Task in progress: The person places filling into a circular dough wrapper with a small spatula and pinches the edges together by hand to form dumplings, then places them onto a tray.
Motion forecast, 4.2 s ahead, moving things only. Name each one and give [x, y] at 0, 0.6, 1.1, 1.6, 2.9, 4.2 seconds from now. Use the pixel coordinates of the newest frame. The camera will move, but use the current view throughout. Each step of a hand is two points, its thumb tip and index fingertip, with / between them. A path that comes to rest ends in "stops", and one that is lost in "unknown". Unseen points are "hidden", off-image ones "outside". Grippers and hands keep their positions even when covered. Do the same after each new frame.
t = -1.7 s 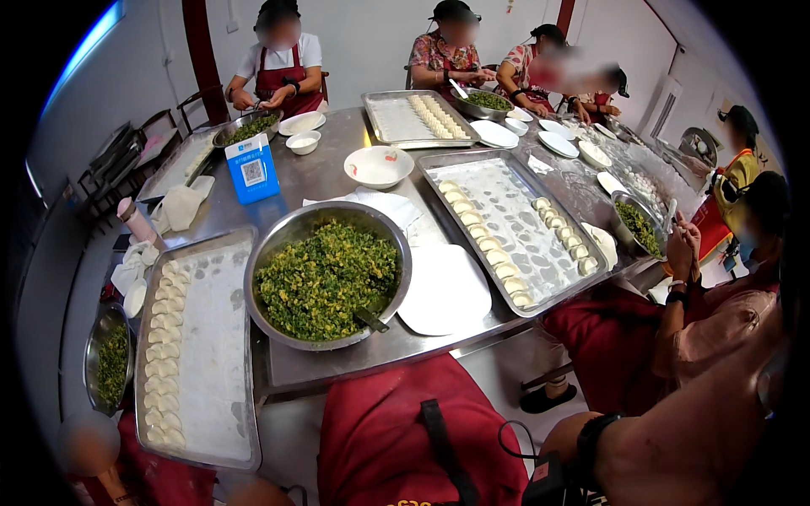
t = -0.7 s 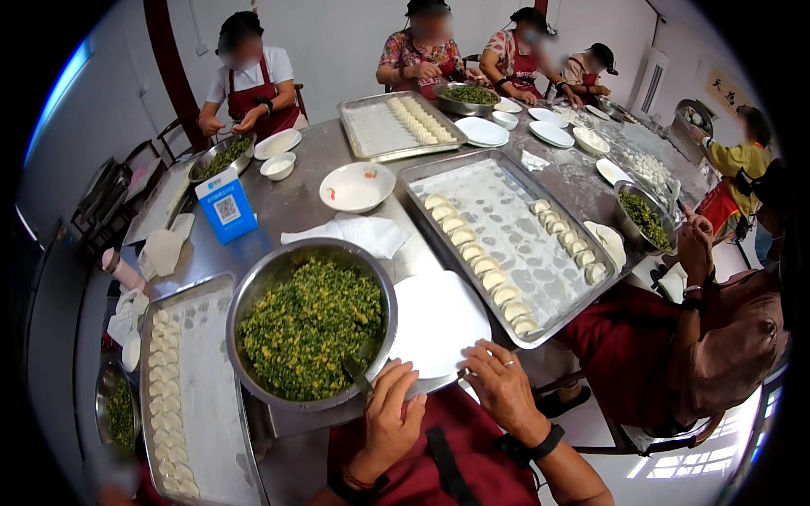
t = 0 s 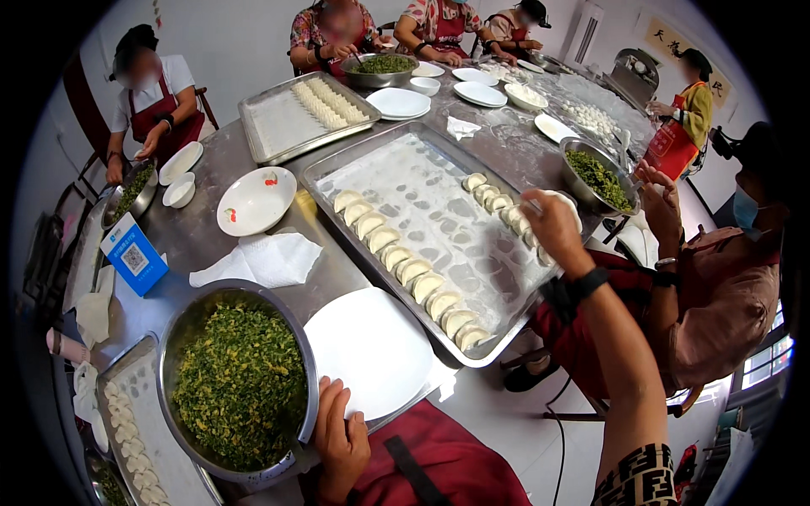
stack of round dough wrappers: [563, 205] [543, 198] [551, 201] [542, 184] [354, 372] [354, 391]
left hand: [349, 417]/[342, 396] [348, 421]/[342, 398] [345, 419]/[340, 398] [346, 411]/[342, 391] [357, 487]/[356, 471] [365, 479]/[377, 453]
right hand: [517, 210]/[520, 198] [546, 207]/[559, 195] [568, 196]/[566, 193] [562, 174]/[557, 172] [390, 390]/[381, 378] [405, 459]/[401, 444]

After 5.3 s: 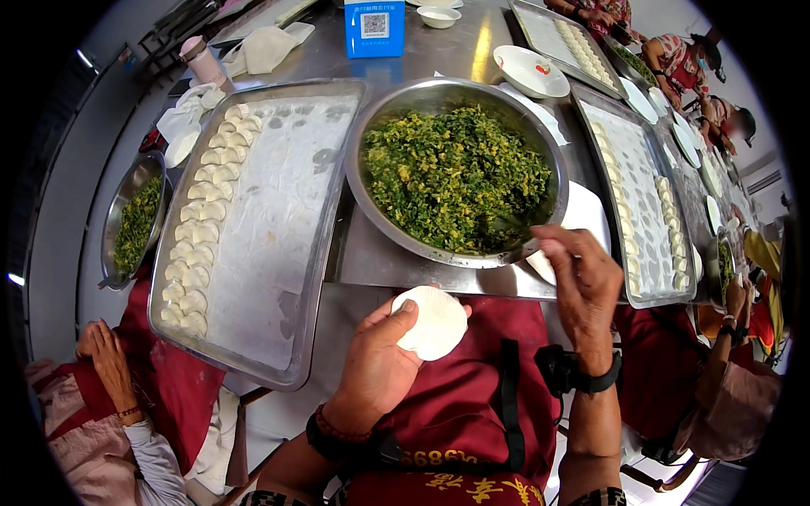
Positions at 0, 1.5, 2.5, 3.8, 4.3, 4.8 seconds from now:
dough wrapper / dumpling: [429, 323] [440, 252] [427, 267] [431, 282] [423, 287] [425, 291]
small metal spatula: [521, 235] [523, 219] [458, 297] [499, 260] [454, 316] [450, 323]
left hand: [412, 302]/[440, 290] [392, 208]/[446, 205] [374, 227]/[431, 227] [382, 245]/[431, 237] [377, 250]/[433, 248] [375, 255]/[433, 258]
right hand: [542, 243]/[545, 229] [590, 215]/[558, 212] [488, 368]/[495, 339] [563, 272]/[538, 264] [476, 381]/[479, 358] [480, 383]/[484, 359]

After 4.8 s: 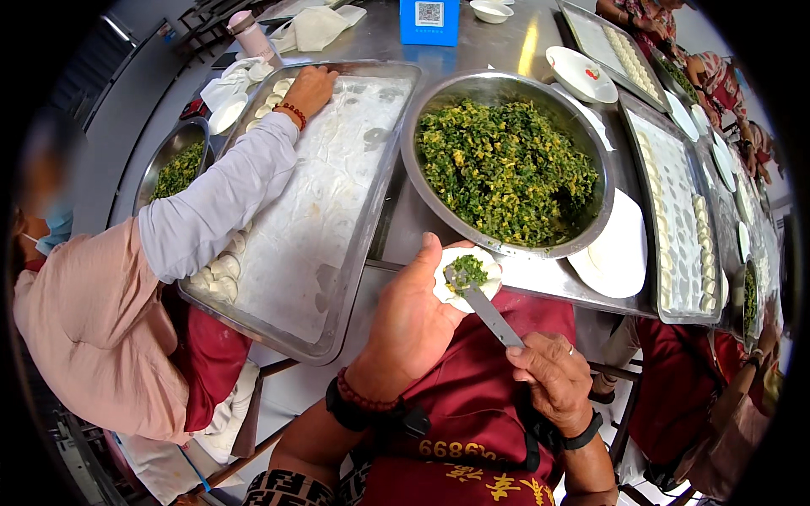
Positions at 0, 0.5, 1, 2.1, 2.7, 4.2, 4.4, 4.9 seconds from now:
dough wrapper / dumpling: [467, 277] [467, 278] [474, 287] [516, 318] [526, 335] [529, 335] [532, 336] [530, 343]
small metal spatula: [489, 312] [498, 306] [524, 244] [574, 236] stops
left hand: [422, 236]/[478, 245] [420, 238]/[475, 245] [431, 248]/[479, 255] [480, 270]/[530, 283] [550, 353]/[550, 312] [538, 343]/[550, 309] [542, 348]/[546, 303] [539, 353]/[546, 303]
right hand: [510, 375]/[518, 351] [517, 369]/[526, 348] [571, 270]/[568, 259] [528, 350]/[536, 333] [541, 340]/[543, 330] [548, 336]/[555, 319] [547, 331]/[553, 310] [546, 344]/[547, 332]

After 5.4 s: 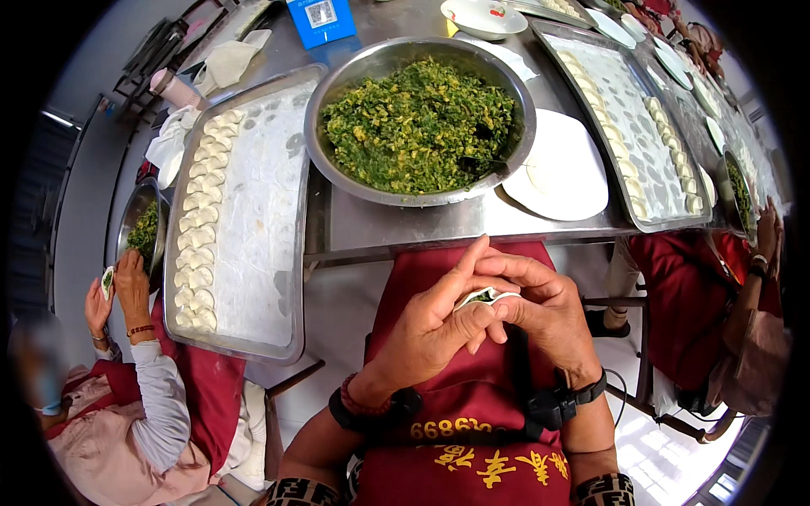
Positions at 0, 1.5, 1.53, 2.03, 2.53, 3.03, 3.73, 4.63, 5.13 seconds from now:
dough wrapper / dumpling: [483, 300] [471, 302] [471, 302] stops
left hand: [491, 302]/[490, 242] [448, 266]/[494, 271] [448, 268]/[493, 271] [438, 263]/[492, 274] [444, 270]/[489, 271] [446, 269]/[493, 274] [457, 282]/[491, 285] [432, 259]/[496, 272] [435, 260]/[503, 275]
right hand: [493, 298]/[485, 280] [479, 309]/[482, 295] [479, 309]/[482, 296] [473, 310]/[473, 296] [474, 310]/[478, 295] [474, 306]/[475, 294] [470, 316]/[479, 296] [466, 320]/[460, 296] [472, 316]/[462, 305]

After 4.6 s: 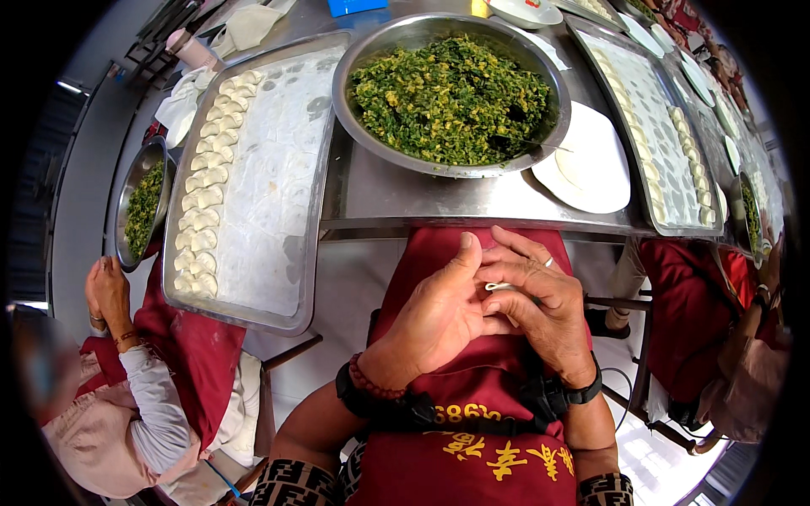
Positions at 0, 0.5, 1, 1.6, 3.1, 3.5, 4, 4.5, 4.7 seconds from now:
dough wrapper / dumpling: [496, 287] [494, 290] [493, 292] [498, 292] [510, 279] [511, 275] [511, 279] [510, 273] [505, 272]
left hand: [460, 233]/[520, 255] [462, 235]/[527, 259] [454, 236]/[522, 254] [468, 244]/[521, 255] [468, 248]/[517, 238] [464, 246]/[519, 231] [460, 247]/[513, 230] [463, 244]/[509, 229] [464, 241]/[508, 225]
right hand: [488, 301]/[485, 275] [495, 298]/[486, 284] [502, 291]/[495, 275] [507, 288]/[502, 271] [503, 299]/[508, 258] [503, 298]/[511, 251] [512, 302]/[518, 265] [514, 289]/[528, 258] [517, 285]/[530, 257]

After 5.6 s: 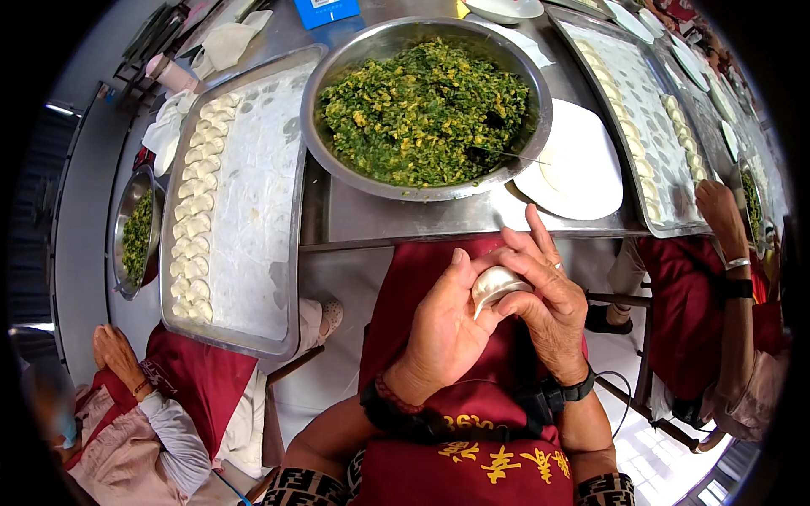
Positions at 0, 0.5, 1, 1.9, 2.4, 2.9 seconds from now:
dough wrapper / dumpling: [497, 286] [500, 296] [503, 306] [662, 148] [602, 32] [575, 41]
left hand: [451, 251]/[510, 250] [467, 252]/[525, 274] [470, 240]/[533, 272] [486, 230]/[512, 253] [486, 242]/[516, 266] [495, 280]/[515, 279]
right hand: [496, 303]/[496, 276] [490, 327]/[488, 315] [517, 304]/[512, 299] [671, 136]/[663, 137] [602, 20]/[599, 27] [572, 31]/[572, 34]

